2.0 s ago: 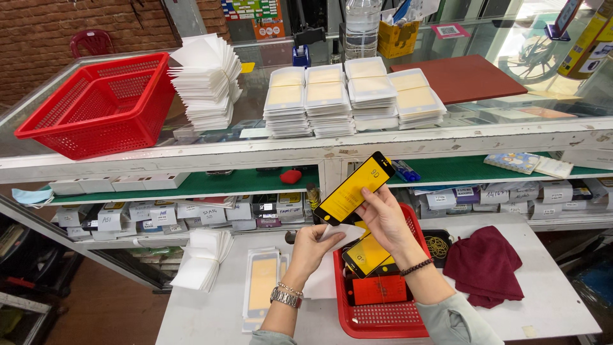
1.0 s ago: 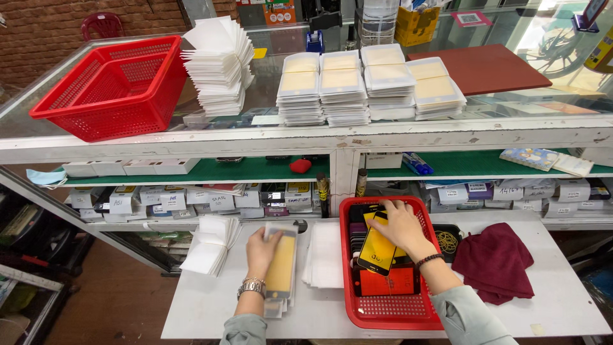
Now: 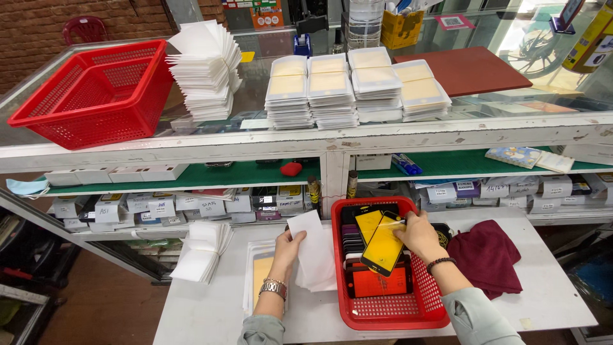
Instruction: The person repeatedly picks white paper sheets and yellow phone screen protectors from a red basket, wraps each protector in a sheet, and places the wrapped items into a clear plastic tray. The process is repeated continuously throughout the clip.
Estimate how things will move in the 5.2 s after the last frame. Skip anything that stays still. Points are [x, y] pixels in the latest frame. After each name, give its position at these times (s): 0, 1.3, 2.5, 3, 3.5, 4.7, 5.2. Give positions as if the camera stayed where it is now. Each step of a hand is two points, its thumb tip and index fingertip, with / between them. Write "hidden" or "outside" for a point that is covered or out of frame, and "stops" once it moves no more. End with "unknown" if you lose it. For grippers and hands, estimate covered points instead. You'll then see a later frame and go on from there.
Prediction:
yellow screen protector: [385, 244] [377, 178] [265, 270] [261, 272] stops
white paper sleeve: [310, 244] [322, 239] [265, 267] [261, 271] stops
yellow screen protector: hidden [393, 242] [393, 242] [391, 234] [392, 219] [348, 197] [311, 260]
white paper sleeve: hidden hidden [321, 257] [321, 257] [306, 250] [321, 257] [311, 257]
left hand: [308, 225]/[310, 224] [329, 231]/[331, 229] [266, 234]/[249, 231] [325, 245]/[304, 243] [307, 224]/[304, 221] [325, 231]/[330, 234] [313, 226]/[318, 228]
right hand: [392, 233]/[405, 212] [392, 174]/[397, 166] [372, 221]/[392, 198] [376, 238]/[407, 208] [388, 207]/[397, 199] [355, 197]/[354, 187] [326, 220]/[321, 213]

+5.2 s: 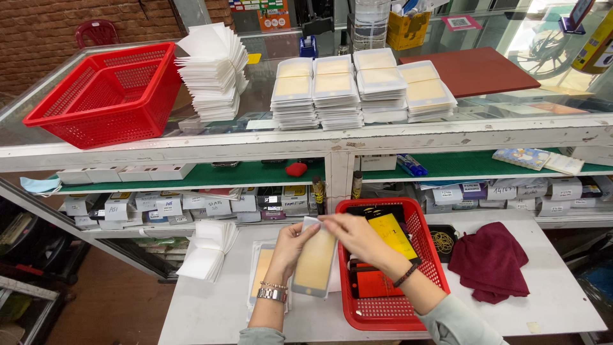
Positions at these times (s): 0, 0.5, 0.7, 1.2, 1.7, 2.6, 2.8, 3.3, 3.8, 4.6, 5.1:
yellow screen protector: [315, 260] [273, 274] [266, 280] [266, 280] [266, 280] [266, 280] hidden hidden hidden hidden hidden
white paper sleeve: [315, 257] [273, 272] [266, 278] [266, 278] [266, 278] [266, 278] hidden hidden hidden hidden hidden
yellow screen protector: [393, 239] [393, 239] [392, 236] [385, 206] [361, 183] [328, 244] [301, 250] [266, 278] stops
white paper sleeve: hidden [324, 258] [324, 258] [316, 250] [327, 238] [328, 242] [301, 248] [266, 276] stops
yellow screen protector: hidden hidden hidden [384, 242] [384, 242] [384, 242] [384, 242] [385, 236] [397, 231] [367, 182] [361, 189]
white paper sleeve: hidden hidden hidden hidden hidden hidden [325, 258] [325, 258] [325, 258] [323, 247] [326, 242]
left hand: [317, 226]/[322, 228] [285, 239]/[269, 226] [325, 241]/[307, 241] [314, 228]/[311, 225] [330, 230]/[332, 230] [329, 213]/[334, 214] [300, 215]/[296, 216] [314, 236]/[305, 234] [327, 244]/[307, 243] [327, 230]/[327, 233] [330, 230]/[330, 231]
right hand: [331, 220]/[325, 214] [377, 241]/[402, 217] [379, 242]/[404, 213] [387, 203]/[386, 194] [370, 187]/[371, 175] [344, 200]/[335, 193] [359, 215]/[368, 200] [378, 237]/[397, 214] [392, 225]/[401, 214] [371, 187]/[371, 175] [366, 193]/[365, 180]

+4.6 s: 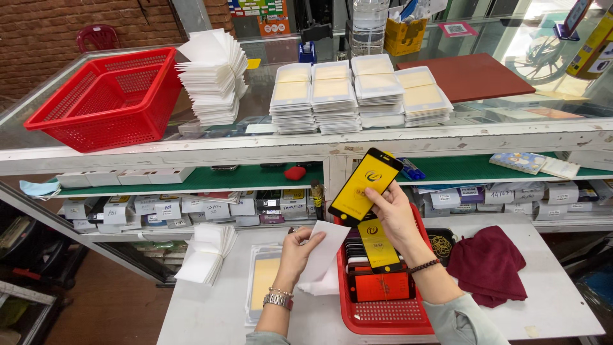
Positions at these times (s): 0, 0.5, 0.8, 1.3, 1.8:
yellow screen protector: [365, 186] [359, 192] [342, 212] [302, 263] [268, 280]
white paper sleeve: [322, 250] [324, 245] [326, 252] [302, 261] [268, 279]
left hand: [326, 233]/[326, 236] [329, 234]/[329, 234] [324, 230]/[329, 231] [297, 230]/[296, 229] [319, 242]/[304, 238]
right hand: [369, 191]/[369, 178] [364, 196]/[364, 184] [347, 206]/[346, 193] [339, 220]/[337, 209] [367, 244]/[389, 219]

